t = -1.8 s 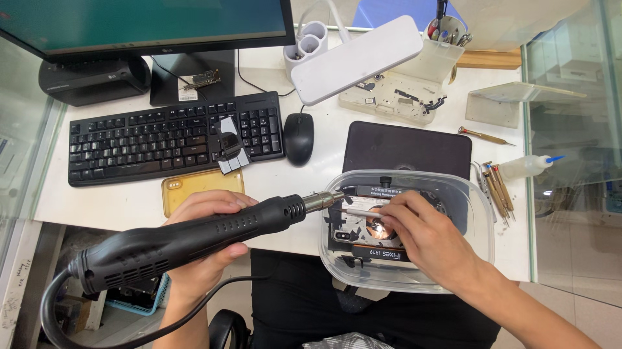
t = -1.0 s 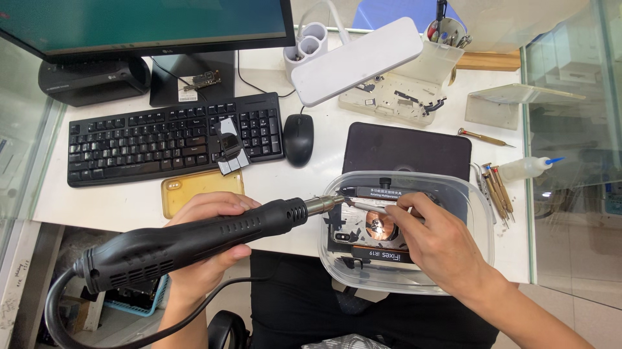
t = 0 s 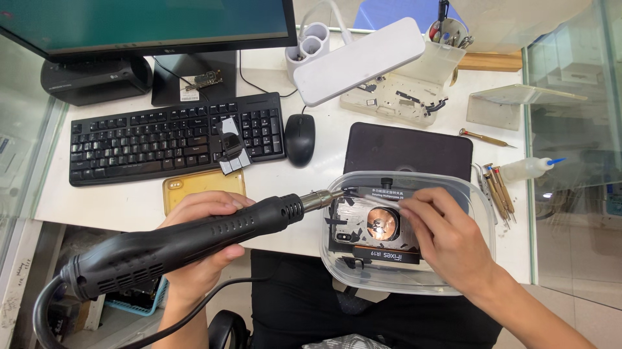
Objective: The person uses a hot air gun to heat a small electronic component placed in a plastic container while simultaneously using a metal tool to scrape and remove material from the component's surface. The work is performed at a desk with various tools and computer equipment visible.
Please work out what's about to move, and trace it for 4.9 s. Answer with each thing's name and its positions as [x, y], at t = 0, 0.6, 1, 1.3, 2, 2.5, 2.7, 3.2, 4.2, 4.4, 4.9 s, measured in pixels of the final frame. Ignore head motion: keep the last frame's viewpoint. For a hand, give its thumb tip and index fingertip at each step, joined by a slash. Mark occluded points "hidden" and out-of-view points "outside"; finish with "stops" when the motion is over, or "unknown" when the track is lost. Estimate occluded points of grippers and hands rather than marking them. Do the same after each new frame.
black hot air gun: [196, 238] [204, 239] [206, 240] [206, 239] [215, 235] [214, 236] stops
left hand: [248, 248]/[232, 207] [257, 249]/[243, 211] [258, 250]/[244, 212] stops
right hand: [406, 215]/[405, 203] [412, 209]/[404, 199] [417, 211]/[407, 200] [415, 213]/[404, 202] [412, 217]/[397, 201] [416, 216]/[399, 200] [418, 215]/[401, 201] [419, 212]/[392, 197] [416, 209]/[389, 194] [419, 220]/[392, 203] [414, 228]/[390, 206]

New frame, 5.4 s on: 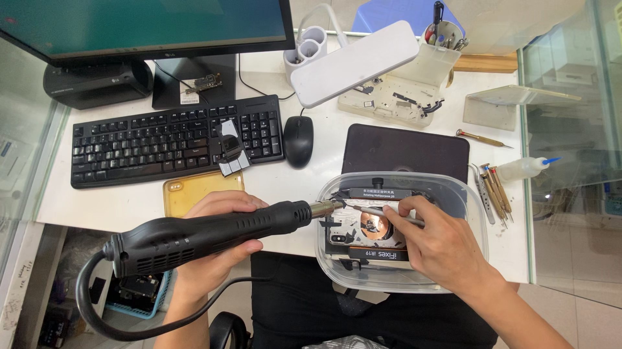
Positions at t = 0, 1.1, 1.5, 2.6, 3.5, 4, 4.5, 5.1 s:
silver metal scraper knife: [384, 214] [399, 240] [395, 238] [379, 225] [408, 209] [492, 224] [466, 233] [390, 213]
right hand: [409, 230]/[386, 208] [417, 251]/[395, 235] [416, 249]/[396, 233] [394, 238]/[375, 217] [422, 228]/[411, 208] [514, 245]/[493, 222] [474, 245]/[467, 227] [404, 228]/[393, 211]

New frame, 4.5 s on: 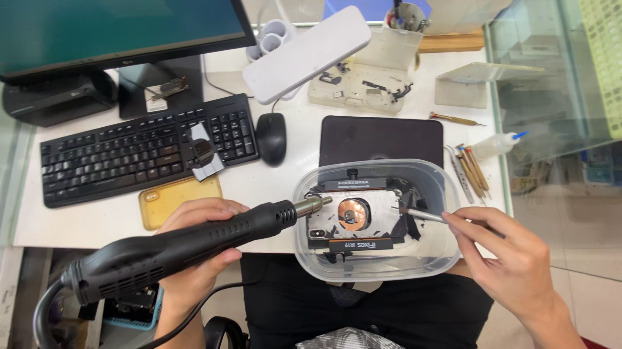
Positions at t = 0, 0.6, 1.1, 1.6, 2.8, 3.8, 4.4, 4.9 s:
silver metal scraper knife: [445, 220] [371, 206] [364, 198] [366, 196] [359, 191] [355, 193] [349, 190] [345, 190]
right hand: [454, 231]/[446, 214] [385, 219]/[373, 204] [390, 204]/[367, 192] [394, 202]/[369, 191] [387, 197]/[361, 187] [383, 197]/[356, 187] [373, 196]/[349, 185] [372, 198]/[350, 185]

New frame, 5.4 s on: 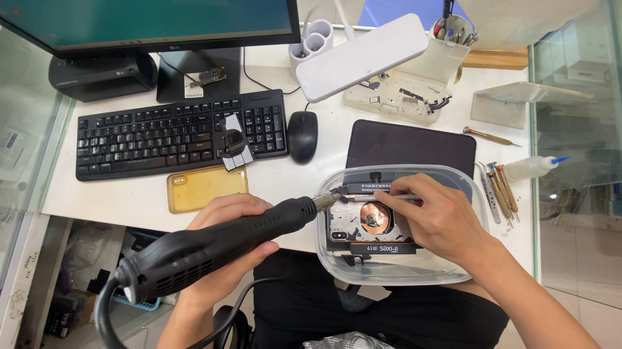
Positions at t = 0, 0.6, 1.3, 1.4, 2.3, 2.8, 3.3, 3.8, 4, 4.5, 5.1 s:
black hot air gun: [226, 241] [224, 236] [224, 242] [223, 243] [220, 243] [225, 253] stops
silver metal scraper knife: [377, 197] [469, 222] [485, 269] [467, 246] [389, 238] [394, 236] [390, 231] [391, 237] [389, 237] [394, 237] [427, 235]
left hand: [280, 245]/[261, 211] [278, 244]/[260, 210] [280, 247]/[262, 211] [280, 249]/[262, 212] [278, 248]/[259, 211] [282, 257]/[266, 219] stops
right hand: [404, 209]/[381, 192] [497, 250]/[483, 222] [511, 288]/[487, 264] [488, 263]/[469, 239] [413, 249]/[389, 232] [418, 249]/[394, 231] [412, 247]/[391, 229] [417, 249]/[393, 232] [412, 250]/[390, 232] [414, 249]/[397, 232] [448, 247]/[426, 229]

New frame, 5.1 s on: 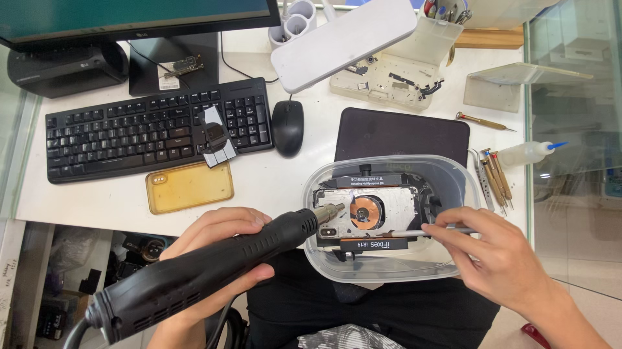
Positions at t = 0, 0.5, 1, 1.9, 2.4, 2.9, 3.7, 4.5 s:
black hot air gun: [216, 264] [216, 263] [213, 264] [217, 254] [228, 253] [247, 244] [250, 243] [244, 249]
silver metal scraper knife: [428, 232] [410, 236] [463, 232] [481, 240] [488, 236] [499, 252] [478, 254] [555, 316]
left hand: [278, 264]/[257, 225] [277, 264]/[257, 225] [273, 270]/[259, 229] [272, 263]/[258, 221] [291, 263]/[278, 219] [308, 258]/[295, 215] [309, 260]/[298, 216] [306, 263]/[293, 218]
right hand: [449, 243]/[427, 226] [433, 249]/[409, 229] [489, 256]/[466, 228] [474, 245]/[484, 210] [500, 245]/[500, 228] [506, 254]/[505, 231] [498, 290]/[504, 277] [570, 324]/[571, 316]

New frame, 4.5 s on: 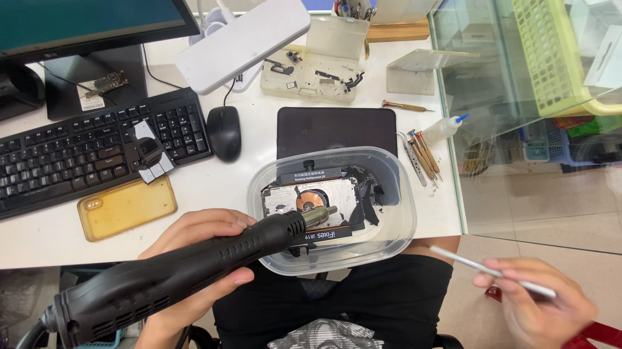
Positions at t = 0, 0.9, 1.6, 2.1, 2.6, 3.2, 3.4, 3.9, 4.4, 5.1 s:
black hot air gun: [189, 269] [195, 263] [200, 258] [201, 259] [206, 255] [221, 247] stops
silver metal scraper knife: [489, 270] [390, 149] [387, 143] [383, 149] [389, 147] [383, 154] [387, 151] [383, 154] stops
left hand: [258, 270]/[238, 227] [259, 264]/[241, 224] [263, 263]/[247, 223] [265, 261]/[250, 221] [268, 259]/[252, 219] [276, 255]/[264, 216] [276, 258]/[264, 218] stops
right hand: [501, 275]/[501, 268] [398, 127]/[392, 98] [393, 123]/[386, 94] [387, 130]/[379, 99] [396, 128]/[389, 98] [387, 135]/[378, 106] [393, 133]/[385, 102] [390, 136]/[382, 105] [386, 134]/[378, 106] [393, 137]/[385, 106]

